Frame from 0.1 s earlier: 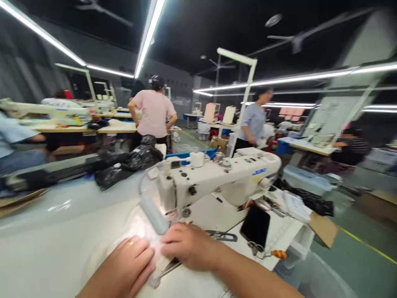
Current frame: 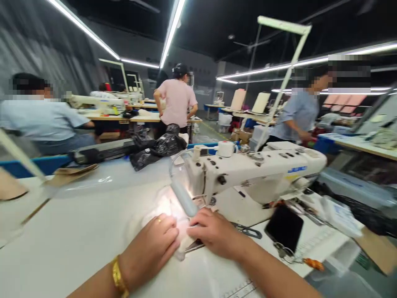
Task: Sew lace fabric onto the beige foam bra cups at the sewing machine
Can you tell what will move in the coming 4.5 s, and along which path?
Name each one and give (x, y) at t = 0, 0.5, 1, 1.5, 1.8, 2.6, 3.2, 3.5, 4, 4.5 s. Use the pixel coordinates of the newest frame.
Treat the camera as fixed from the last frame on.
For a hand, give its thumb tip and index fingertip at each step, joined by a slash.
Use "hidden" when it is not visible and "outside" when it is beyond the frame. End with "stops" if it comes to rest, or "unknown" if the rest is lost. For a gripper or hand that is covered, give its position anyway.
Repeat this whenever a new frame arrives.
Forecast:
beige foam bra cup: (177, 232) (176, 237) (177, 236) (177, 220) (177, 220) (170, 217) outside outside outside outside
sheer white lace piece: (156, 217) (147, 226) (148, 224) (162, 206) (163, 206) (154, 211) (144, 282) (153, 295) (159, 291) (165, 281)
left hand: (175, 239)/(172, 249) (176, 243)/(176, 248) (180, 239)/(183, 242) (184, 227)/(186, 229) (183, 227)/(188, 228) (171, 225)/(180, 229) (151, 295)/(165, 271) outside/(169, 283) (154, 280)/(169, 266) (167, 269)/(173, 259)
right hand: (195, 231)/(189, 240) (198, 237)/(187, 247) (198, 236)/(189, 242) (201, 229)/(193, 234) (201, 229)/(191, 234) (193, 230)/(188, 231) outside/(171, 272) (175, 297)/(177, 249) (179, 289)/(189, 235) (180, 292)/(193, 230)

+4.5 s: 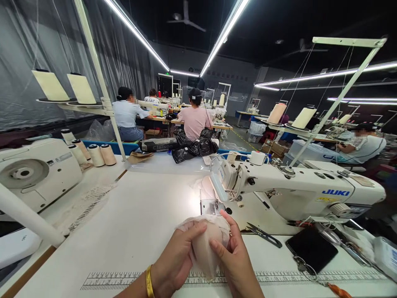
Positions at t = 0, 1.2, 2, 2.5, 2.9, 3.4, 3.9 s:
beige foam bra cup: (207, 246) (219, 225) (218, 224) (214, 213) (215, 213) (213, 207) (212, 205)
sheer white lace piece: (203, 232) (221, 244) (220, 242) (218, 235) (217, 233) (217, 222) (217, 223)
left hand: (209, 221)/(210, 222) (201, 234)/(210, 239) (198, 232)/(210, 237) (204, 222)/(204, 224) unknown
right hand: (214, 239)/(221, 213) (228, 216)/(221, 221) (229, 215)/(221, 218) (230, 214)/(220, 216) (234, 218)/(228, 221) (235, 208)/(228, 209) (234, 207)/(229, 209)

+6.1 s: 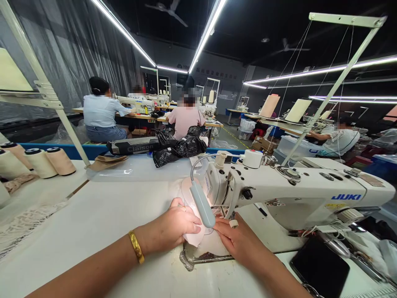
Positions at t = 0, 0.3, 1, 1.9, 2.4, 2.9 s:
beige foam bra cup: (198, 228) (199, 226) (199, 230) (199, 228) (198, 226) (195, 208)
sheer white lace piece: (202, 234) (203, 232) (204, 236) (202, 238) (203, 236) (196, 215)
right hand: (222, 230)/(206, 227) (223, 224)/(215, 225) (223, 224)/(216, 223) (221, 231)/(214, 232) (216, 243)/(210, 249) (216, 234)/(208, 234)

